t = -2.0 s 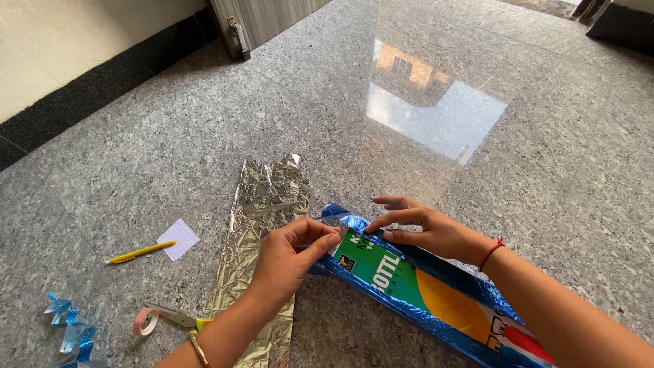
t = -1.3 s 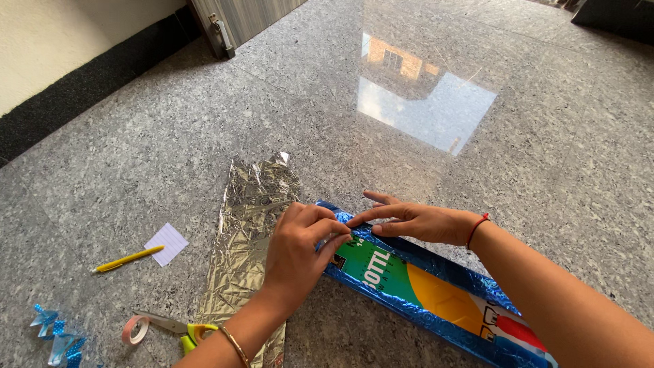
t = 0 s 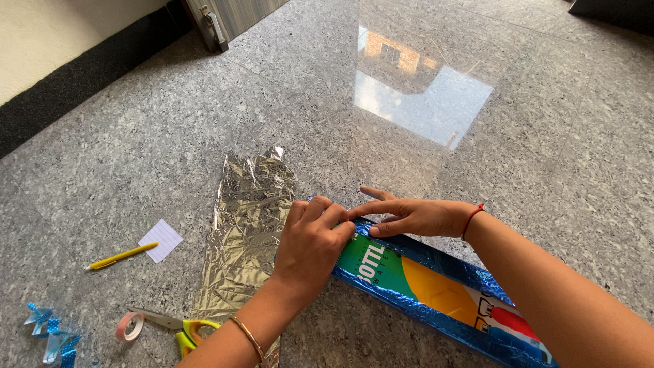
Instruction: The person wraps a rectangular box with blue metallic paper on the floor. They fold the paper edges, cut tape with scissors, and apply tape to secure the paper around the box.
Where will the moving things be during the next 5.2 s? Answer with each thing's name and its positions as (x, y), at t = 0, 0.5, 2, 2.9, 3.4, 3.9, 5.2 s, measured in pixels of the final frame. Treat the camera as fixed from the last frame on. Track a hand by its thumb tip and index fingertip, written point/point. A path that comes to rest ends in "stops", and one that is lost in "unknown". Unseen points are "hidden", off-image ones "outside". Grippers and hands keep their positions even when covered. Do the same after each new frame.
left hand: (348, 233)/(350, 230) (349, 229)/(347, 233) (318, 248)/(346, 223) (314, 252)/(348, 221) (325, 256)/(356, 228) (368, 273)/(365, 228) (335, 274)/(338, 241)
right hand: (372, 231)/(352, 215) (372, 232)/(353, 216) (372, 233)/(350, 216) (389, 224)/(371, 202) (414, 248)/(396, 212) (438, 263)/(421, 223) (435, 261)/(412, 230)

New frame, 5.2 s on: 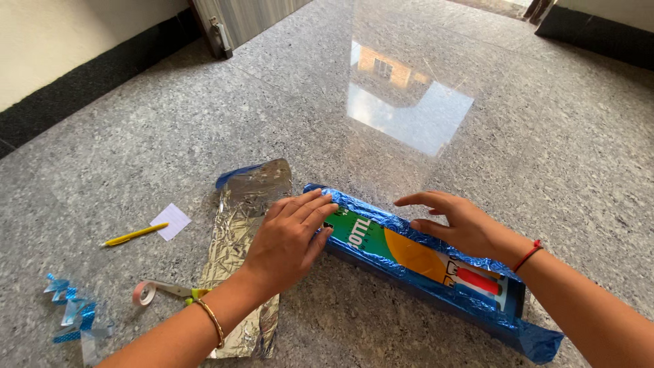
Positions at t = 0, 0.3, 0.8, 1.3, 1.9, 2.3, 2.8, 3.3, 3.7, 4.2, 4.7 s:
pink tape roll: (144, 293) (144, 293) (144, 293) (144, 293) (144, 294) (144, 294) (144, 295) (158, 294) (159, 293) (164, 292) (166, 291)
box in blue metallic wrapping paper: (411, 258) (396, 239) stops
left hand: (330, 230)/(333, 204) (298, 238)/(300, 212) (253, 256)/(255, 235) (184, 259)/(185, 250) (117, 285)/(119, 276) (82, 302)/(83, 293) (90, 310)/(82, 305) (110, 313)/(97, 313) (120, 313)/(103, 315) (121, 312)/(111, 313) (115, 312)/(110, 312)
right hand: (413, 224)/(394, 202) (386, 227)/(371, 196) (349, 232)/(333, 200) (284, 244)/(267, 219) (219, 268)/(206, 244) (210, 276)/(200, 259) (206, 277)/(198, 265) (195, 276)/(191, 265) (195, 280)/(190, 270) (193, 280)/(191, 272) (184, 287)/(180, 278)

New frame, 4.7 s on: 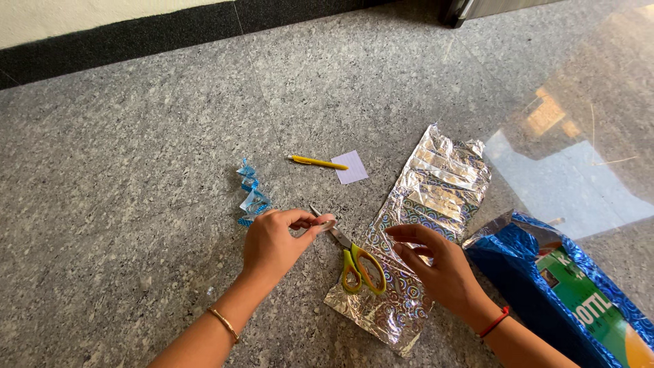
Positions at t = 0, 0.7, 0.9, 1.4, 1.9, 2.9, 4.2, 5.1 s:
pink tape roll: (327, 223) (361, 234) (373, 240) (388, 245) (394, 246) (397, 250) (390, 252) (395, 250)
left hand: (321, 228)/(314, 225) (349, 247)/(348, 235) (362, 253)/(366, 240) (378, 259)/(382, 248) (381, 254)/(383, 241) (389, 252)/(387, 245) (371, 243)/(372, 245) (364, 240)/(366, 249)
right hand: (397, 246)/(388, 233) (391, 265)/(389, 235) (394, 267)/(392, 236) (408, 265)/(403, 244) (414, 266)/(411, 247) (410, 274)/(409, 253) (405, 277)/(404, 259) (419, 272)/(416, 255)

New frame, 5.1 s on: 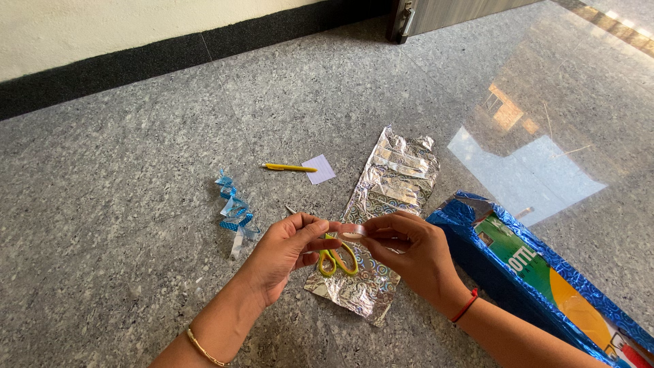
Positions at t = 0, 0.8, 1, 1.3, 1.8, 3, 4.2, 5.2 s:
pink tape roll: (352, 231) (351, 225) (350, 225) (340, 221) (321, 222) (312, 225) (304, 218) (293, 214)
yellow-green handled scissors: (328, 248) (328, 248) (328, 248) (328, 248) (328, 248) (321, 229) (319, 235) (322, 247)
left hand: (321, 222)/(323, 230) (317, 218)/(313, 224) (317, 217)/(315, 222) (308, 216)/(310, 220) (291, 219)/(294, 222) (285, 223)/(287, 228) (280, 221)/(282, 222) (274, 214)/(274, 217)
right hand: (368, 243)/(366, 230) (367, 236)/(365, 221) (366, 237)/(364, 221) (363, 238)/(361, 226) (344, 250)/(347, 240) (334, 255)/(346, 251) (336, 249)/(336, 260) (356, 260)/(348, 272)

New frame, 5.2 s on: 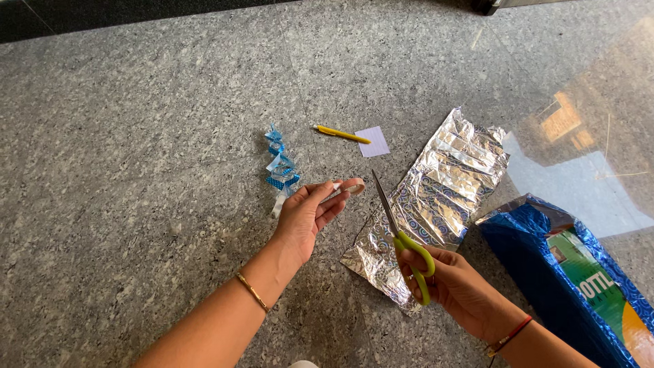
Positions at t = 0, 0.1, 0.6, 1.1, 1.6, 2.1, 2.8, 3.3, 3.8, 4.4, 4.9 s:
pink tape roll: (353, 187) (354, 185) (355, 183) (356, 184) (356, 187) (358, 187) (357, 189) (357, 189) (352, 188) (342, 185) (339, 189)
yellow-green handled scissors: (396, 235) (396, 237) (383, 247) (377, 255) (374, 251) (370, 246) (367, 244) (367, 244) (366, 245) (373, 242) (380, 229)
right hand: (415, 251)/(400, 260) (412, 251)/(398, 263) (395, 260)/(388, 275) (388, 267)/(383, 283) (383, 261)/(379, 280) (379, 256)/(375, 277) (378, 254)/(373, 275) (378, 255)/(373, 274) (375, 258)/(374, 276) (380, 264)/(387, 279) (384, 254)/(385, 261)

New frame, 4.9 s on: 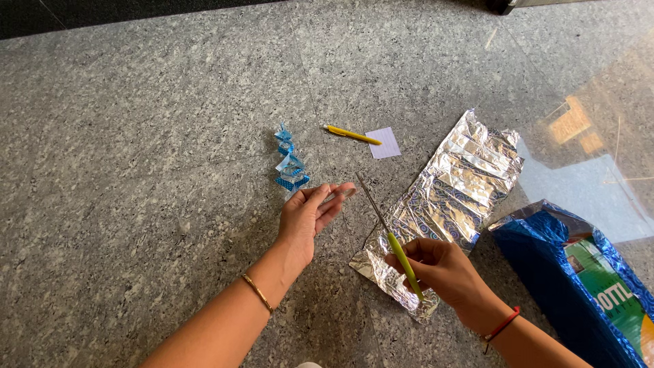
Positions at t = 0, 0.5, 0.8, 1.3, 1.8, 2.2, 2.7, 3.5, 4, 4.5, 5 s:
pink tape roll: (347, 191) (346, 195) (347, 194) (349, 194) (352, 194) (351, 194) (354, 195) hidden hidden hidden (442, 244)
left hand: (328, 187)/(331, 191) (327, 192)/(325, 197) (330, 191)/(329, 196) (333, 192)/(331, 198) (335, 192)/(333, 198) (334, 192)/(333, 197) (329, 191)/(330, 195) (369, 190)/(369, 193) (432, 208)/(428, 212) (495, 237)/(483, 239) (569, 263)/(544, 261)
right hand: (392, 259)/(393, 265) (399, 248)/(406, 244) (394, 248)/(401, 242) (396, 244)/(404, 241) (394, 245)/(407, 243) (392, 248)/(405, 245) (391, 250)/(405, 246) (424, 254)/(438, 249) (488, 279)/(498, 271) (563, 325)/(568, 313) (630, 360)/(629, 351)

